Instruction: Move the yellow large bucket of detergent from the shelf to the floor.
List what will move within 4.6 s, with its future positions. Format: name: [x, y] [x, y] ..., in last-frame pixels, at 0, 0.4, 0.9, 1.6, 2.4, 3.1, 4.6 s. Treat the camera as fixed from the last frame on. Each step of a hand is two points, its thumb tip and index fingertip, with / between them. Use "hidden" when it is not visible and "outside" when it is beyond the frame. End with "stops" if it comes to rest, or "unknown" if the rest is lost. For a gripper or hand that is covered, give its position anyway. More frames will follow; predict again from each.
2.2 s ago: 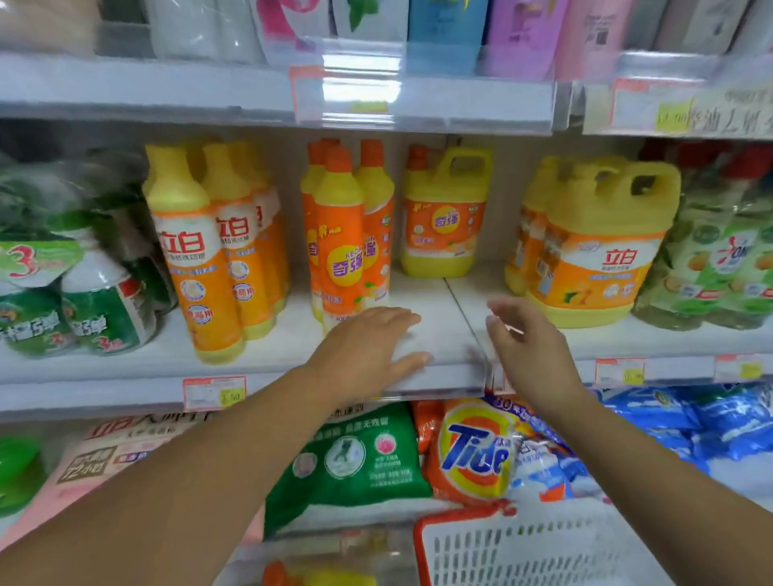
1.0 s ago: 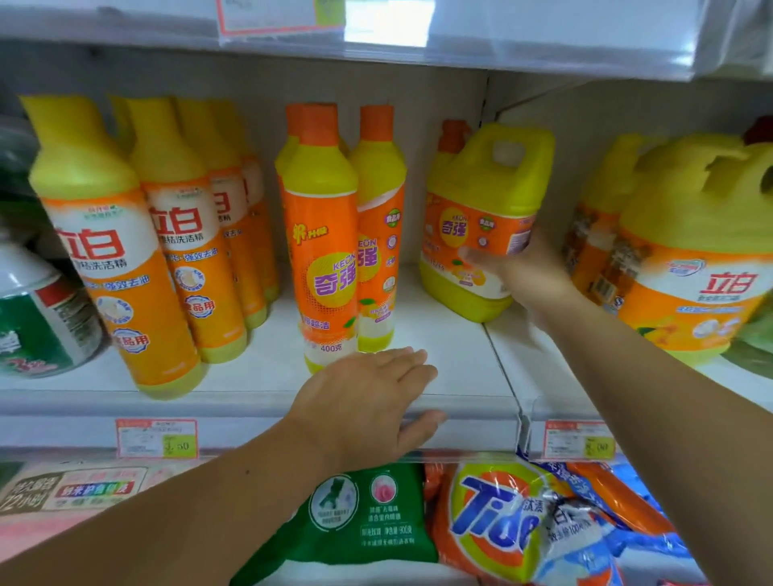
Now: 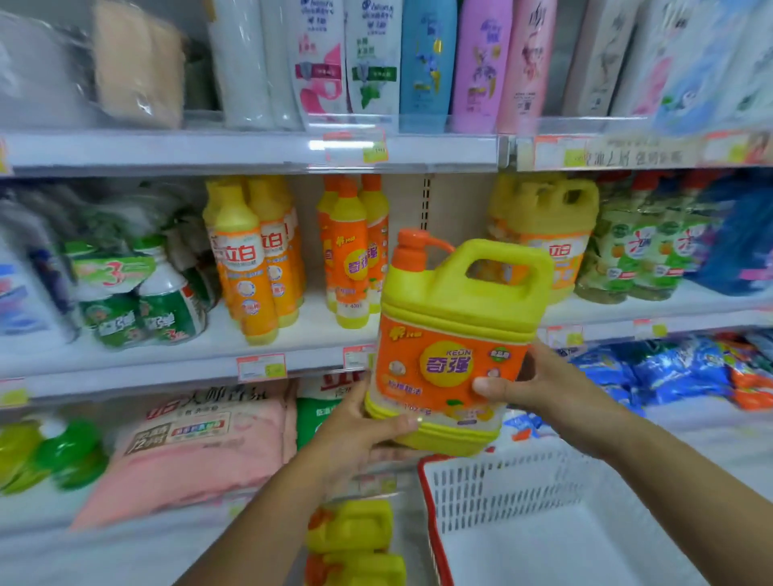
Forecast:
large yellow detergent jug with orange pump: [453, 348] [438, 483] [476, 534] [459, 515] [470, 253] [443, 236] [415, 227]
left hand: [418, 426]/[404, 378] [415, 564]/[375, 467] outside/[397, 485] outside/[423, 515] [454, 310]/[429, 275] [439, 327]/[421, 301] outside/[317, 568]
right hand: [467, 395]/[468, 342] [513, 421]/[497, 382] [555, 486]/[501, 405] [476, 486]/[502, 379] [462, 314]/[485, 261] [438, 271]/[463, 241] outside/[387, 567]

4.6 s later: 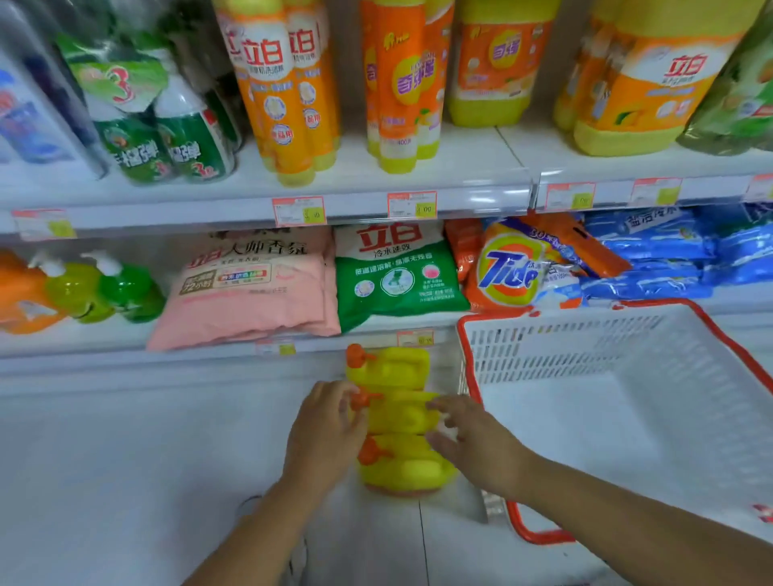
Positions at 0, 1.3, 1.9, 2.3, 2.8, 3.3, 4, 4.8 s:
large yellow detergent jug with orange pump: [406, 463] [548, 110] [552, 71] [527, 67] [516, 58] [467, 60] stops
large yellow detergent jug with orange pump: [399, 412] [399, 412] [399, 412] [399, 412] [399, 412] [399, 412] [389, 412] [576, 42]
left hand: [365, 412]/[362, 394] [507, 161]/[485, 89] [496, 149]/[485, 91] [483, 182]/[477, 155] [481, 188]/[474, 164] [389, 299]/[394, 282] [369, 443]/[370, 380] [518, 141]/[491, 69]
right hand: [428, 429]/[426, 399] [519, 192]/[561, 126] [538, 130]/[568, 86] [526, 113]/[556, 85] [514, 109]/[538, 95] [424, 291]/[434, 258] [423, 389]/[425, 375] [534, 165]/[577, 90]

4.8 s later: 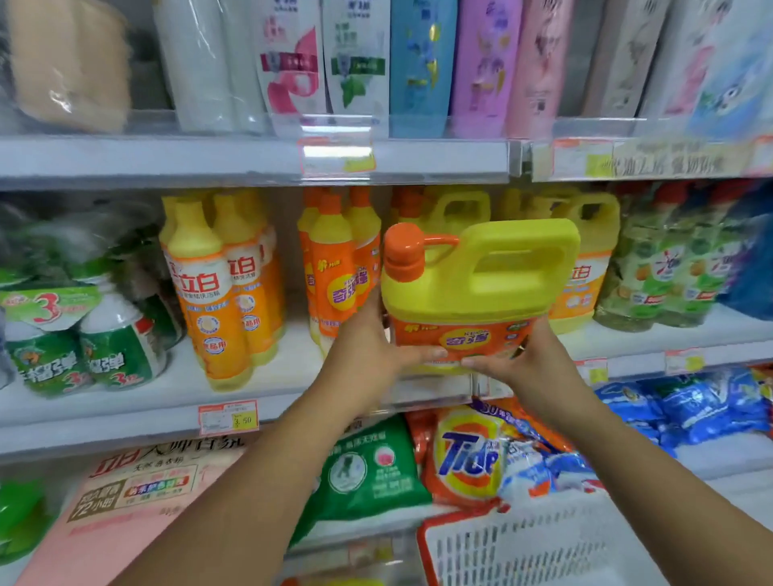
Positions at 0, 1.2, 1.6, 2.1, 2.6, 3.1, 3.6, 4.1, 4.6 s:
large yellow detergent jug with orange pump: [473, 296] [453, 267] [434, 272] stops
large yellow detergent jug with orange pump: outside outside outside outside outside [465, 360] [496, 280] [477, 274] [462, 279]
left hand: [444, 355]/[413, 292] [422, 379]/[415, 351] [391, 406]/[396, 383] outside/[292, 571] outside [436, 425]/[404, 352] [414, 387]/[398, 342] [411, 390]/[404, 361] [426, 379]/[403, 307]
right hand: [466, 368]/[491, 302] [455, 313]/[475, 289] [454, 340]/[467, 309] outside/[364, 567] [367, 546]/[372, 522] [471, 426]/[473, 354] [489, 327]/[499, 285] [485, 316]/[491, 274] [470, 318]/[498, 265]

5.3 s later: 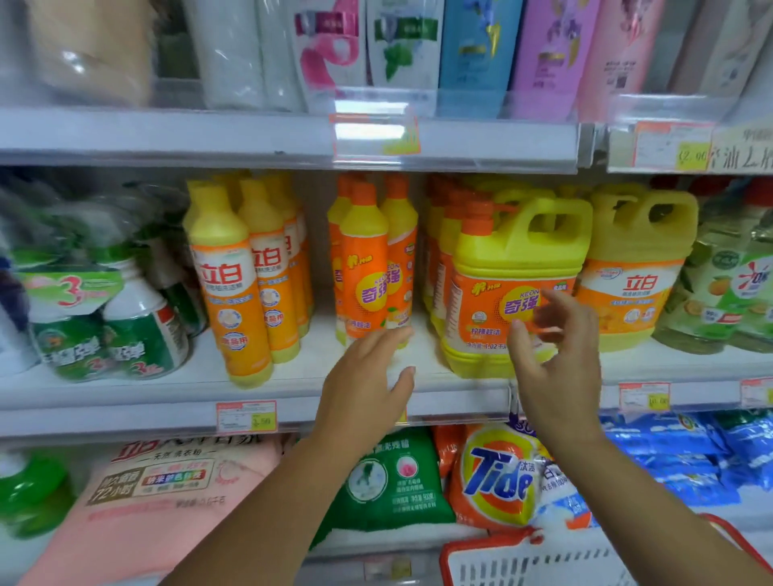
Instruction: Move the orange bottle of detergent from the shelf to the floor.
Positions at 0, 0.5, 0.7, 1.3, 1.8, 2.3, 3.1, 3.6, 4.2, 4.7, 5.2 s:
slim orange detergent bottle: [365, 266] [363, 279] [344, 292] [412, 419] [461, 533] [476, 516] outside outside outside stops
left hand: [410, 368]/[409, 324] [327, 375]/[310, 326] [338, 391]/[309, 318] outside/[368, 479] outside outside outside/[411, 548] outside outside [323, 428]/[311, 360] [347, 407]/[339, 365]
right hand: [513, 322]/[541, 292] [330, 255]/[390, 208] [314, 296]/[354, 229] [384, 414]/[430, 305] [495, 460]/[493, 381] [503, 459]/[491, 389] [384, 575]/[390, 476] outside outside [398, 405]/[421, 358] [366, 300]/[412, 257]

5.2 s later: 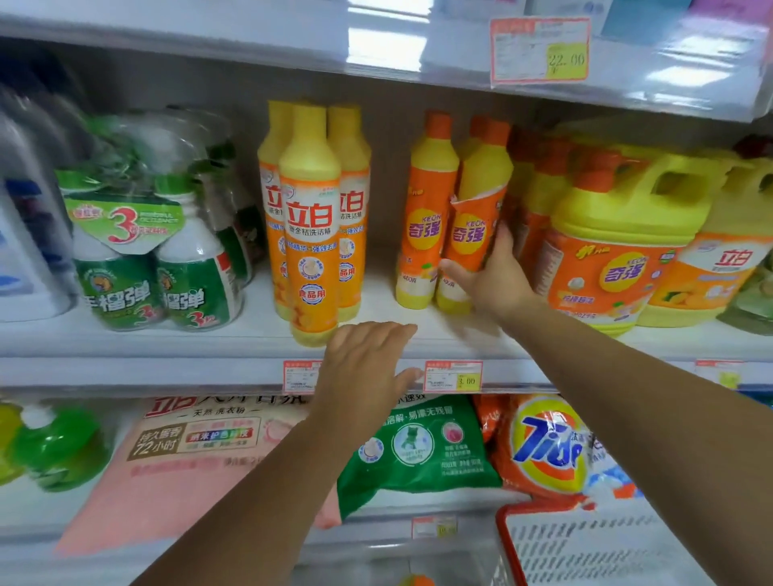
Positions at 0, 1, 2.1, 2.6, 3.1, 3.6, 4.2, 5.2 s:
slim orange detergent bottle with torn label: [473, 220] hidden hidden hidden hidden hidden outside outside
left hand: [420, 372]/[410, 328] outside/[549, 538] outside/[641, 532] outside/[615, 524] outside/[621, 500] outside/[608, 501] outside/[655, 506] outside/[536, 569]
right hand: [442, 260]/[490, 216] outside/[729, 365] [716, 565]/[709, 440] outside/[732, 420] outside/[730, 449] outside/[708, 445] [708, 571]/[707, 500] outside

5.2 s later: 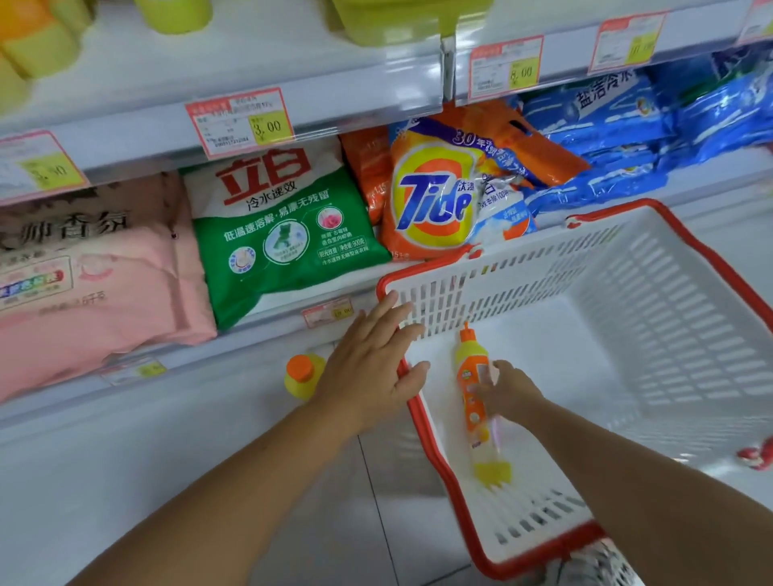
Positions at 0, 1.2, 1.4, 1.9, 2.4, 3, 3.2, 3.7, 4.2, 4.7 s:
slim orange detergent bottle with torn label: [481, 405] hidden hidden [487, 475] stops
slim orange detergent bottle: [173, 12] outside outside [265, 8] [401, 165] [402, 157] [400, 168] [374, 191] [321, 264] [223, 374]
left hand: [427, 359]/[420, 322] [123, 114]/[116, 55] [96, 82]/outside [238, 321]/[177, 139] [372, 474]/[370, 285] [347, 411]/[332, 261] [374, 418]/[343, 249] [346, 444]/[316, 262] [314, 376]/[259, 209] [231, 421]/[198, 370]
right hand: [471, 377]/[494, 365] outside outside unknown

